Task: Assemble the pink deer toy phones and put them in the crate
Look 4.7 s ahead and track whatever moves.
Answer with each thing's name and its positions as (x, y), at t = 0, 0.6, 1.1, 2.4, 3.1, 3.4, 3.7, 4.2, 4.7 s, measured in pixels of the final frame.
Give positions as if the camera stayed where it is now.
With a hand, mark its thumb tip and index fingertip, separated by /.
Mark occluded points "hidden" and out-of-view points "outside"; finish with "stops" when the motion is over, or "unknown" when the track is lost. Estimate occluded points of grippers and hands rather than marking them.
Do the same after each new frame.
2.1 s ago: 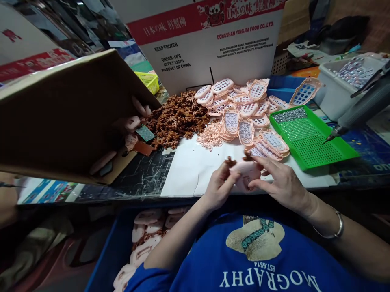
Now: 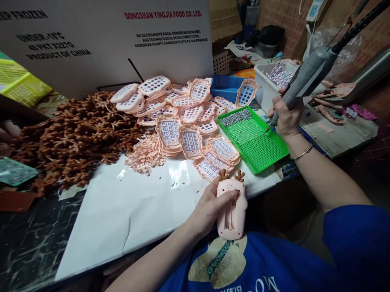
pink deer toy phone: (231, 208) (233, 206) (233, 206) (236, 218) (232, 213) (230, 215) (228, 221) (222, 235) (206, 192)
grey electric screwdriver: (307, 77) (327, 74) (304, 143) (307, 79) (270, 174) (259, 164) (283, 147) (296, 59) (265, 84)
left hand: (237, 190)/(233, 182) (237, 190)/(233, 183) (236, 188)/(233, 179) (242, 206)/(240, 195) (237, 204)/(235, 186) (235, 205)/(233, 188) (234, 205)/(235, 192) (225, 235)/(237, 219) (206, 196)/(216, 183)
right hand: (274, 96)/(280, 93) (287, 89)/(294, 84) (258, 175)/(255, 143) (276, 95)/(284, 93) (266, 170)/(257, 137) (235, 176)/(236, 143) (211, 199)/(221, 176) (248, 96)/(255, 89) (236, 106)/(243, 104)

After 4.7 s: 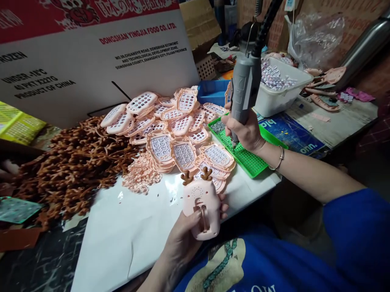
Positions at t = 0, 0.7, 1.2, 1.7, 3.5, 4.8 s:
pink deer toy phone: (202, 208) (186, 197) (190, 196) (189, 197) (179, 201) (185, 197)
grey electric screwdriver: (244, 89) (256, 68) hidden hidden (257, 76) hidden
left hand: (202, 213)/(212, 195) (186, 191)/(190, 178) (188, 189)/(191, 179) (187, 189)/(188, 181) (178, 194)/(184, 183) (184, 194)/(185, 188)
right hand: (218, 116)/(228, 111) (222, 108)/(230, 98) unknown

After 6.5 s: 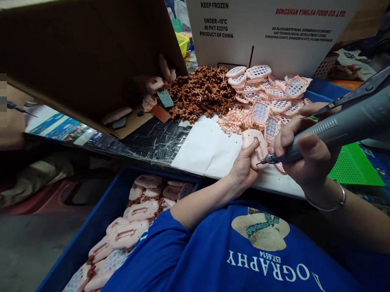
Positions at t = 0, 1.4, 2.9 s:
pink deer toy phone: (255, 148) (222, 158) (207, 172)
left hand: (260, 139)/(262, 138) (215, 142)/(231, 144) (202, 164)/(208, 160)
right hand: (301, 135)/(305, 122) (272, 181)/(271, 172) (228, 172)/(225, 163)

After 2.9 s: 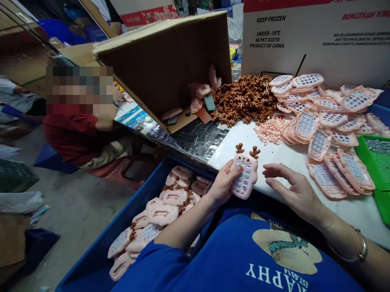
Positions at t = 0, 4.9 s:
left hand: (242, 166)/(245, 163) (241, 157)/(232, 142)
right hand: (267, 179)/(263, 169) (275, 188)/(264, 185)

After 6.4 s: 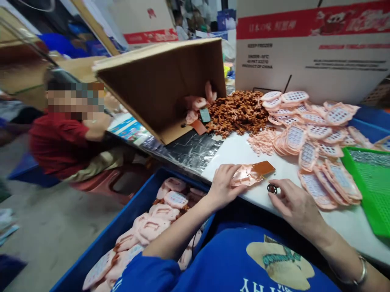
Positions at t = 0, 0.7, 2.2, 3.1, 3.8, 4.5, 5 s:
pink phone back shell: (245, 176) (257, 192) (263, 186) (263, 186) (259, 178) (271, 189) (271, 189)
green and brown circuit board: (263, 169) (269, 173) (252, 190) (252, 189) (250, 186) (288, 173) (291, 176)
small round speaker: (272, 189) (281, 198) (270, 182) (269, 183) (271, 184) stops
left hand: (247, 186)/(242, 167) (261, 171)/(280, 178) (249, 196)/(252, 178) (250, 195)/(254, 176) (262, 195)/(260, 159) (273, 184)/(269, 183) (278, 190)/(268, 191)
right hand: (272, 191)/(269, 184) (281, 200)/(280, 197) (273, 183)/(269, 181) (274, 182)/(267, 183) (260, 185)/(257, 183) (286, 177)/(286, 180) (289, 179)/(292, 185)

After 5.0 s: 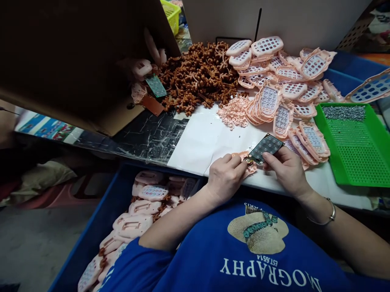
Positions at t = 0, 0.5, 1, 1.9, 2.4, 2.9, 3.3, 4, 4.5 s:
pink phone back shell: (247, 165) (246, 164) (241, 162) (246, 157) stops
green and brown circuit board: (266, 148) (266, 153) (266, 152) (267, 149) (263, 148) (260, 147) (258, 149) (252, 148) (253, 147)
left hand: (252, 167)/(243, 168) (250, 167)/(241, 168) (248, 170)/(245, 169) (247, 160)/(245, 161) (247, 161)/(247, 162) (245, 168)/(247, 166) (247, 162)/(246, 163) stops
right hand: (263, 153)/(266, 158) (263, 157)/(264, 159) (263, 157)/(264, 159) (263, 153)/(265, 154) (262, 151)/(266, 150) (258, 151)/(258, 147) (257, 151)/(252, 137) (254, 151)/(247, 141) (253, 150)/(248, 142)

